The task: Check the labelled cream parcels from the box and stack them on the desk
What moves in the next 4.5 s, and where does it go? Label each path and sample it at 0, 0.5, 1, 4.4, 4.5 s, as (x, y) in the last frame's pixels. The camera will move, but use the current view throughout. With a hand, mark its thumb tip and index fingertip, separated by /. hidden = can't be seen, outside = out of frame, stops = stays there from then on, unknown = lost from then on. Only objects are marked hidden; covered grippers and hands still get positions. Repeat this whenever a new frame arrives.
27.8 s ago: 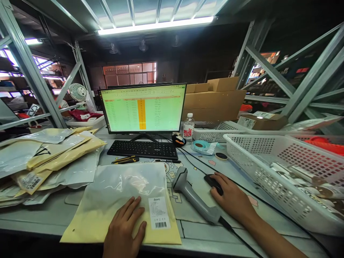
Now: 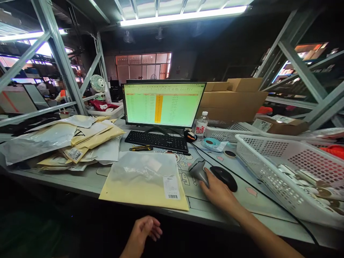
grey barcode scanner: (202, 176) (204, 183) stops
cream parcel with barcode label: (145, 179) (146, 197) (147, 203) hidden hidden
cream parcel with clear front: (77, 121) (77, 121) (77, 121) (135, 159) (136, 165)
black computer mouse: (224, 178) (224, 173) (221, 173) (210, 173) hidden
left hand: (151, 218)/(159, 226) (151, 222)/(152, 238) (147, 216)/(150, 218) (112, 173)/(114, 173) (97, 179)/(101, 175)
right hand: (201, 179)/(204, 168) (219, 168)/(220, 160) (216, 173)/(217, 165) (213, 174)/(214, 167) unknown

